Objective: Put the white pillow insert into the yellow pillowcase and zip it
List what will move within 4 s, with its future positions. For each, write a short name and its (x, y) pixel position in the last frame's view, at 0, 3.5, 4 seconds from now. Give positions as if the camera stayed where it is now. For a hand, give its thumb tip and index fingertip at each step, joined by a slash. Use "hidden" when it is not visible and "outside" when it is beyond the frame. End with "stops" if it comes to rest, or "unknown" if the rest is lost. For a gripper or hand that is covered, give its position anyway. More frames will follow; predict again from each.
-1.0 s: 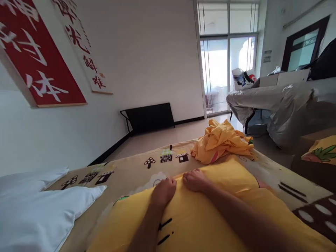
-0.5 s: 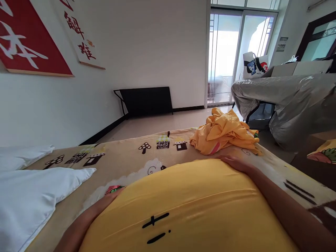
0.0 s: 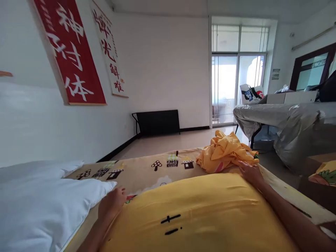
yellow pillow with rabbit print: (192, 213) (207, 248) (209, 247)
left hand: (133, 191)/(136, 192) (115, 229)/(113, 237) (174, 220)/(172, 199)
right hand: (237, 167)/(235, 167) (283, 201)/(288, 210) (239, 222)/(233, 197)

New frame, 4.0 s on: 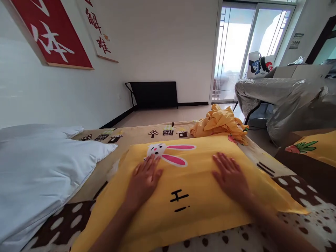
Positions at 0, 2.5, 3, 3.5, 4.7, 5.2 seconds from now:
yellow pillow with rabbit print: (186, 185) hidden hidden (187, 171) (184, 166) (183, 169)

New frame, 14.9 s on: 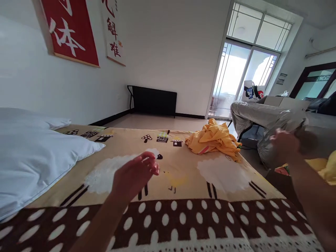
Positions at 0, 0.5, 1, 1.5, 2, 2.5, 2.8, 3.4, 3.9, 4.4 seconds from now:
crumpled yellow pillowcase: (215, 139) (209, 134) (203, 128) (124, 147) (178, 187) (183, 182) (182, 182) (170, 189) (180, 195) (178, 198)
left hand: (141, 160)/(152, 159) (143, 164)/(149, 165) (136, 163)/(143, 163) (144, 192)/(151, 156) (147, 196)/(152, 199) (165, 183)/(167, 179) (162, 182)/(163, 185) (142, 186)/(143, 178) (160, 189)/(164, 183) unknown
right hand: (259, 138)/(261, 136) (209, 146)/(210, 141) (231, 111)/(231, 108) (184, 135)/(179, 128) (188, 187)/(183, 183) (192, 196)/(186, 190) (190, 189)/(188, 187) (195, 199)/(189, 199) (191, 192)/(186, 192) (180, 200)/(181, 203)

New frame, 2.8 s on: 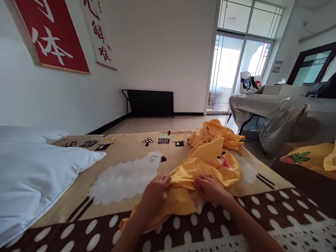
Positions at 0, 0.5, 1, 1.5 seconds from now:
crumpled yellow pillowcase: (189, 183) (178, 193) (188, 197) (188, 201)
left hand: (168, 185)/(170, 188) (148, 192)/(149, 184) (167, 192)/(170, 186) unknown
right hand: (198, 188)/(196, 187) (205, 198)/(198, 199) (199, 191)/(194, 192) (189, 201)/(190, 204)

